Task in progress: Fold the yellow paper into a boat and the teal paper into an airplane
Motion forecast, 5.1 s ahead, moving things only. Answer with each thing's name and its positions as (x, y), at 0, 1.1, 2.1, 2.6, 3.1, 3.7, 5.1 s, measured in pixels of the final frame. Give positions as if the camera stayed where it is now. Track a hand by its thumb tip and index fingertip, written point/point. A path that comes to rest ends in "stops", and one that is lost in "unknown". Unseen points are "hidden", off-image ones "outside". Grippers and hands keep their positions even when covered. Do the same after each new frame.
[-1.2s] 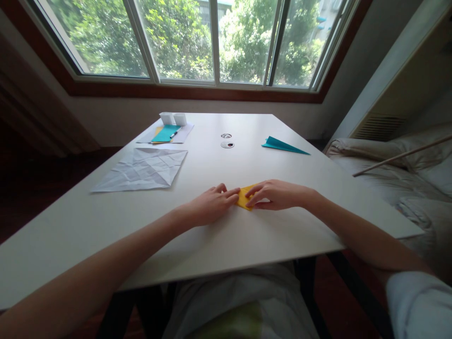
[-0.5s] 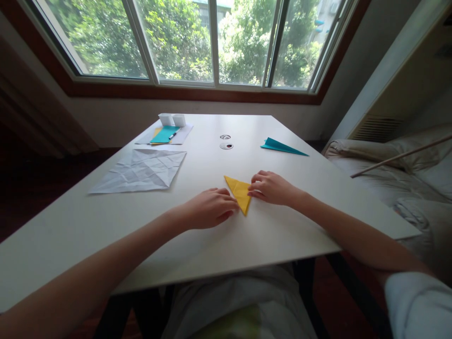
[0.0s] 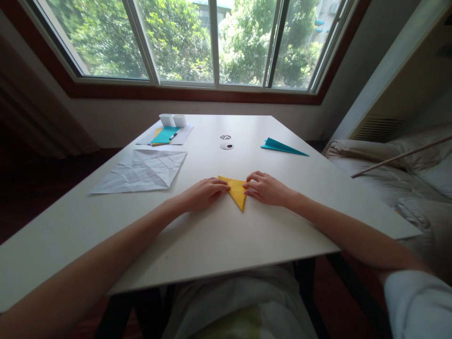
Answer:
folded yellow paper: (237, 191) (235, 189) (234, 179) (235, 179) (237, 182) (236, 184) (243, 189)
left hand: (221, 192)/(231, 190) (228, 196)/(232, 199) (238, 184)/(229, 184) (237, 183)/(230, 177) (236, 190)/(230, 182) (232, 184)/(227, 179) (237, 192)/(234, 181)
right hand: (245, 193)/(244, 189) (242, 201)/(240, 197) (244, 182)/(242, 186) (243, 184)/(239, 185) (239, 187)/(234, 179) (242, 180)/(237, 177) (242, 181)/(237, 176)

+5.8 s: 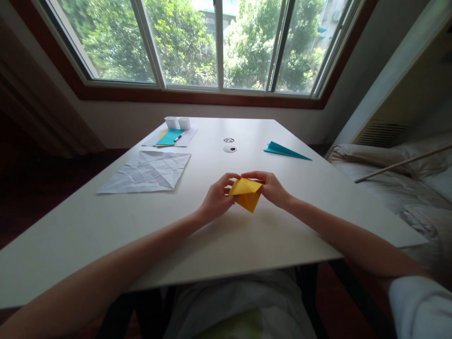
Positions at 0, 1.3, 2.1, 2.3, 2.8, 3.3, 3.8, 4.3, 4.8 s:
folded yellow paper: (247, 193) (240, 191) (243, 202) stops
left hand: (242, 193)/(241, 180) (238, 194)/(236, 176) (238, 194)/(234, 196) (236, 199)/(238, 192) (238, 205)/(243, 192) (243, 215)/(240, 189) (234, 215)/(237, 187) (231, 214)/(233, 207) (236, 210)/(235, 205)
right hand: (248, 186)/(242, 177) (251, 195)/(242, 170) (246, 190)/(243, 185) (246, 195)/(243, 193) (247, 207)/(240, 192) (247, 219)/(240, 191) (248, 217)/(242, 211) (248, 217)/(241, 209) (252, 215)/(242, 201)

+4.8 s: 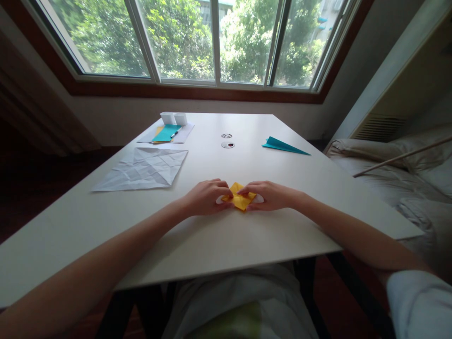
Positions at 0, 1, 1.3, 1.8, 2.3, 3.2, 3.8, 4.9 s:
folded yellow paper: (239, 198) (240, 196) (238, 197) (239, 197) (237, 196) (237, 192) (236, 187) (241, 189)
left hand: (233, 206)/(232, 201) (230, 191)/(233, 183) (230, 190)/(232, 191) (233, 196)/(237, 199) unknown
right hand: (249, 211)/(238, 196) (247, 188)/(238, 180) (244, 190)/(237, 190) (241, 193)/(239, 190) (249, 194)/(242, 190) (253, 196)/(243, 194) (252, 184)/(248, 182) (253, 188)/(244, 184)

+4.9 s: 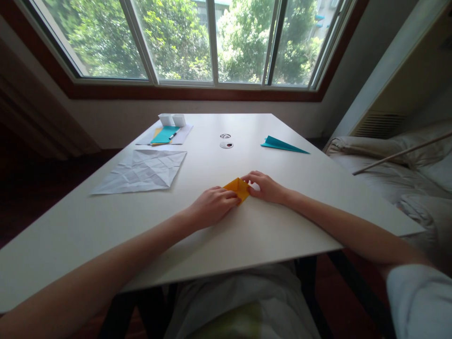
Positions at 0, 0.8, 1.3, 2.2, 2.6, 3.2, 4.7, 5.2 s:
folded yellow paper: (238, 189) (236, 198) (235, 198) (235, 196) (238, 178) (232, 188) (233, 184) (235, 191)
left hand: (232, 206)/(239, 204) (230, 201)/(235, 201) (228, 218)/(240, 202) (223, 191)/(226, 188) (234, 186)/(234, 184) (237, 188)/(233, 189) (234, 188)/(230, 184) (234, 189)/(231, 191)
right hand: (250, 189)/(241, 185) (247, 198)/(239, 201) (248, 202)/(242, 203) (243, 196)/(237, 191) (239, 188)/(236, 179) (236, 196)/(229, 186) (239, 190)/(237, 177) (237, 191)/(237, 189)

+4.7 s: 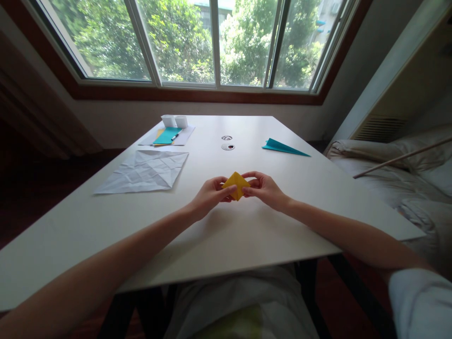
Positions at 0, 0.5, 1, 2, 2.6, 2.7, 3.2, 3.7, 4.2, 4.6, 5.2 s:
folded yellow paper: (237, 186) (239, 192) (240, 193) (238, 195) (240, 196) (240, 196) (241, 195) (239, 199) stops
left hand: (238, 189)/(233, 185) (239, 190)/(235, 192) (237, 188)/(237, 189) (224, 190)/(221, 189) (226, 193)/(228, 192) (227, 194)/(228, 193) (231, 196)/(232, 196) (233, 202)/(233, 199) (235, 194)/(234, 194) (239, 191)/(236, 195) (238, 195)/(238, 196)
right hand: (243, 191)/(241, 178) (241, 192)/(241, 190) (245, 187)/(241, 187) (256, 187)/(253, 188) (253, 186)/(253, 188) (253, 186)/(251, 186) (251, 187)/(248, 189) (248, 193)/(245, 195) (246, 193)/(240, 192) stops

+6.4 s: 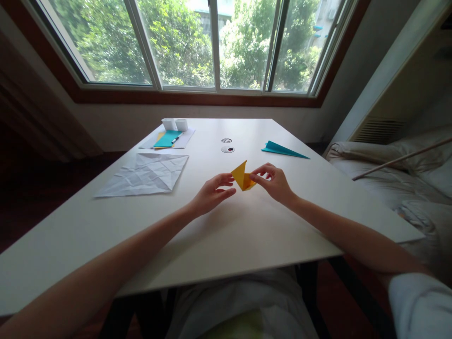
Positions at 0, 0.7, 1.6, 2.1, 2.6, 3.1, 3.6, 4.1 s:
folded yellow paper: (243, 178) (235, 185) (248, 194) (247, 197) (242, 190) (240, 187) (236, 196) (234, 202)
left hand: (237, 190)/(236, 177) (236, 187)/(237, 180) (245, 199)/(240, 200) (246, 203)/(240, 203) (239, 194)/(236, 192) (232, 188)/(228, 190) (227, 192)/(226, 192) (230, 194)/(226, 193)
right hand: (251, 176)/(251, 176) (243, 188)/(244, 184) (243, 194)/(242, 191) (245, 184)/(246, 188) (250, 176)/(247, 176) (249, 179)/(248, 178) (239, 197)/(235, 194) (239, 203)/(238, 198)

